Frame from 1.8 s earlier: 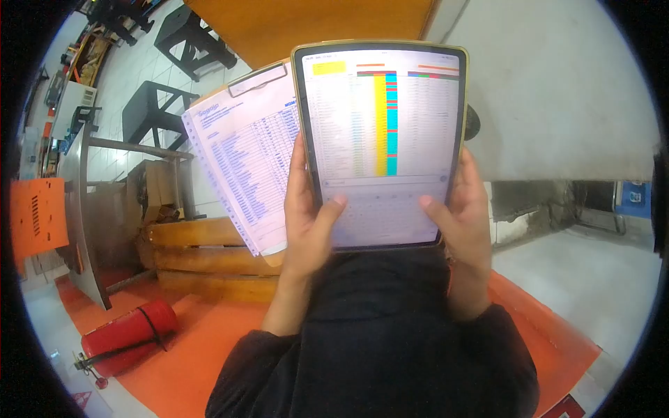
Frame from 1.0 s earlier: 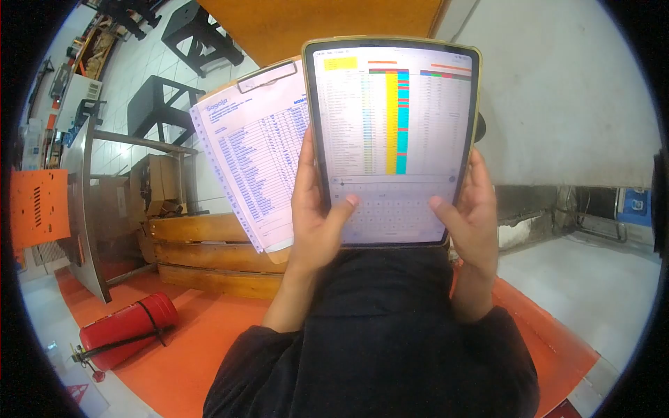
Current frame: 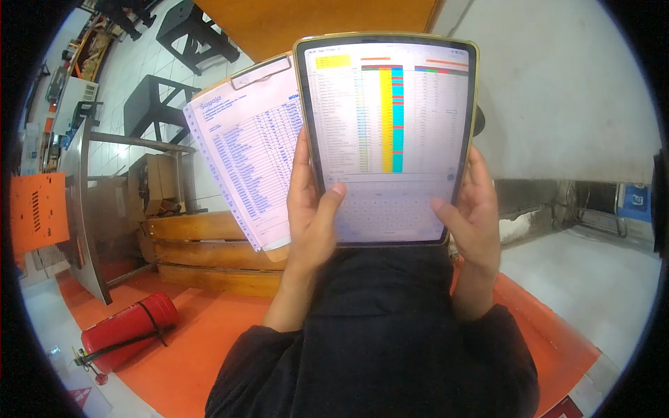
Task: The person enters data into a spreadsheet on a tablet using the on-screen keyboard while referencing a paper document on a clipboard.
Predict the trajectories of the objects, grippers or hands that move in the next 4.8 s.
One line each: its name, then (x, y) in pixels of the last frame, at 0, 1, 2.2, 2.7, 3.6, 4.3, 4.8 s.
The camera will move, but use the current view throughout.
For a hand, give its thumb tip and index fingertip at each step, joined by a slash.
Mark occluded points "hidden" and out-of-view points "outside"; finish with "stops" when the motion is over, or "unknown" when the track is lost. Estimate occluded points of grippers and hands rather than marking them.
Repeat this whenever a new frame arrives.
tablet in yellow case: (387, 139) (388, 137) (394, 139) (394, 137) (389, 139) (395, 135) (400, 140)
left hand: (342, 191)/(307, 129) (368, 205)/(312, 127) (359, 205)/(307, 131) (366, 206)/(307, 129) (357, 205)/(307, 132) (356, 207)/(312, 127) (363, 209)/(314, 133)
right hand: (437, 199)/(456, 136) (431, 195)/(459, 132) (441, 188)/(462, 134) (434, 184)/(447, 132) (429, 186)/(471, 126) (446, 182)/(465, 138) (450, 177)/(468, 140)

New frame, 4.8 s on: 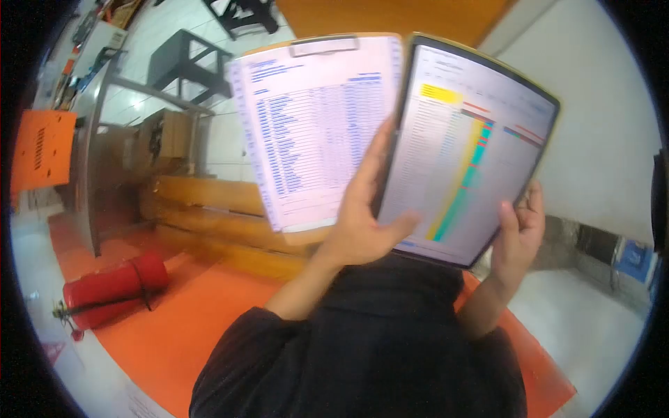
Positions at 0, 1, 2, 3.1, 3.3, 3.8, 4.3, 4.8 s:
tablet in yellow case: (465, 154) (486, 171) (486, 172) (354, 27) (336, 45) (427, 94) (474, 126) (483, 137)
left hand: (417, 213)/(385, 124) (442, 226)/(415, 134) (440, 226)/(413, 137) unknown
right hand: (499, 199)/(518, 168) (520, 187)/(532, 171) (518, 192)/(534, 171) (261, 416)/(240, 384) (260, 415)/(244, 384) (525, 194)/(553, 135) (489, 217)/(525, 148) (504, 213)/(528, 161)

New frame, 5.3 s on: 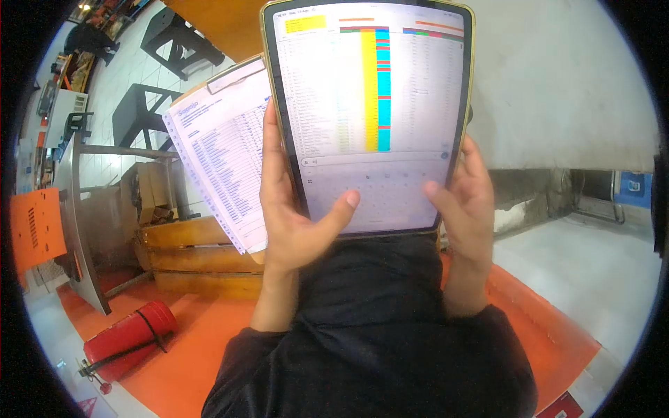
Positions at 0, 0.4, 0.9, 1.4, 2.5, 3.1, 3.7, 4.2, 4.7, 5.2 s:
tablet in yellow case: (369, 117) (368, 119) (371, 114) (377, 116) (376, 122) (376, 122) (384, 126) stops
left hand: (362, 191)/(275, 105) (350, 191)/(266, 107) (352, 190)/(270, 105) (358, 196)/(277, 109) (349, 195)/(280, 112) unknown
right hand: (429, 183)/(445, 125) (432, 186)/(445, 128) (432, 185)/(448, 128) (427, 180)/(461, 116) (440, 180)/(454, 125) (445, 189)/(459, 125) (440, 183)/(471, 115) (443, 182)/(459, 126) (441, 177)/(469, 120) (436, 186)/(482, 115)

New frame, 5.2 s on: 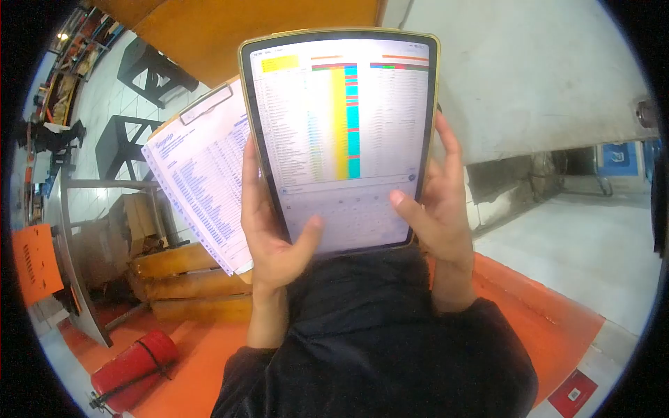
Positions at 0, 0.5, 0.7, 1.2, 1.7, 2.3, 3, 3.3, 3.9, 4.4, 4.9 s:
tablet in yellow case: (342, 141) (338, 142) (338, 142) (338, 139) (340, 140) (342, 142) (333, 136) (326, 137) (323, 141) (344, 142) (338, 142)
left hand: (328, 212)/(251, 138) (331, 211)/(246, 140) (331, 215)/(248, 141) (330, 213)/(246, 140) (329, 214)/(250, 139) (334, 217)/(253, 143) (320, 217)/(253, 142) (315, 219)/(248, 140) (315, 218)/(250, 144) (309, 224)/(256, 148) (322, 220)/(252, 142)
right hand: (397, 190)/(438, 115) (397, 202)/(418, 128) (397, 199)/(418, 129) (399, 201)/(421, 128) (394, 185)/(424, 122) (389, 183)/(404, 131) (385, 181)/(422, 122) (384, 179)/(422, 120) (381, 178)/(430, 116) (419, 194)/(447, 132) (400, 205)/(420, 124)

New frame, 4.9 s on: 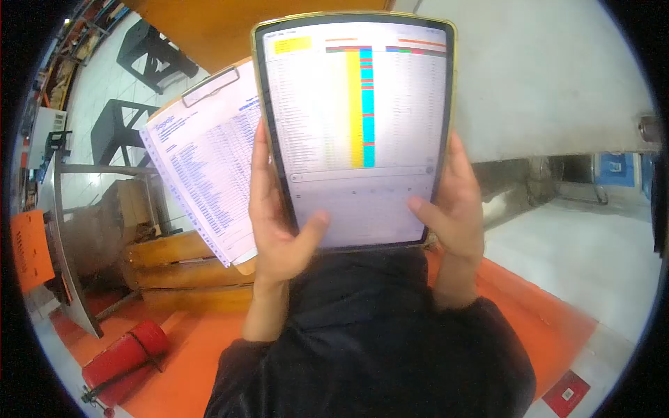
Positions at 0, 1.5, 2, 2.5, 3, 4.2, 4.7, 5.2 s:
tablet in yellow case: (356, 131) (370, 135) (368, 133) (369, 133) (366, 134) stops
left hand: (338, 210)/(265, 125) (349, 217)/(273, 129) (346, 216)/(269, 127) (346, 215)/(271, 126) (341, 212)/(270, 129) (313, 188)/(267, 125) (339, 209)/(265, 126) (346, 206)/(269, 123)
right hand: (414, 199)/(437, 119) (423, 183)/(460, 123) (420, 185)/(442, 122) (420, 182)/(451, 121) (421, 192)/(467, 113) (413, 188)/(461, 112) (431, 208)/(463, 112) (418, 190)/(461, 114)

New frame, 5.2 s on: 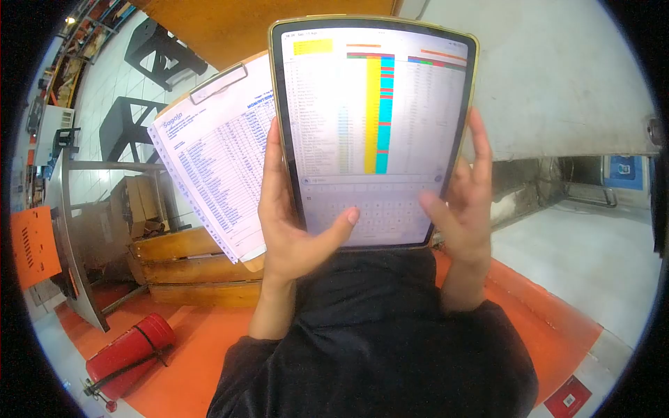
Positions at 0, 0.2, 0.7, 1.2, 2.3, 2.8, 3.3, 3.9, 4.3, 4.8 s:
left hand: (353, 205)/(275, 122) (353, 206)/(273, 122) (353, 207)/(275, 124) (345, 203)/(274, 119) (326, 208)/(271, 126) (340, 209)/(271, 125) (332, 208)/(275, 121) (332, 206)/(276, 130) (319, 190)/(271, 126) (314, 188)/(268, 124)
right hand: (426, 190)/(471, 113) (418, 185)/(456, 121) (413, 182)/(429, 130) (413, 179)/(443, 124) (426, 201)/(462, 112) (422, 194)/(469, 110) (412, 186)/(443, 127) (415, 183)/(462, 119) (416, 189)/(473, 116) (421, 194)/(477, 113)

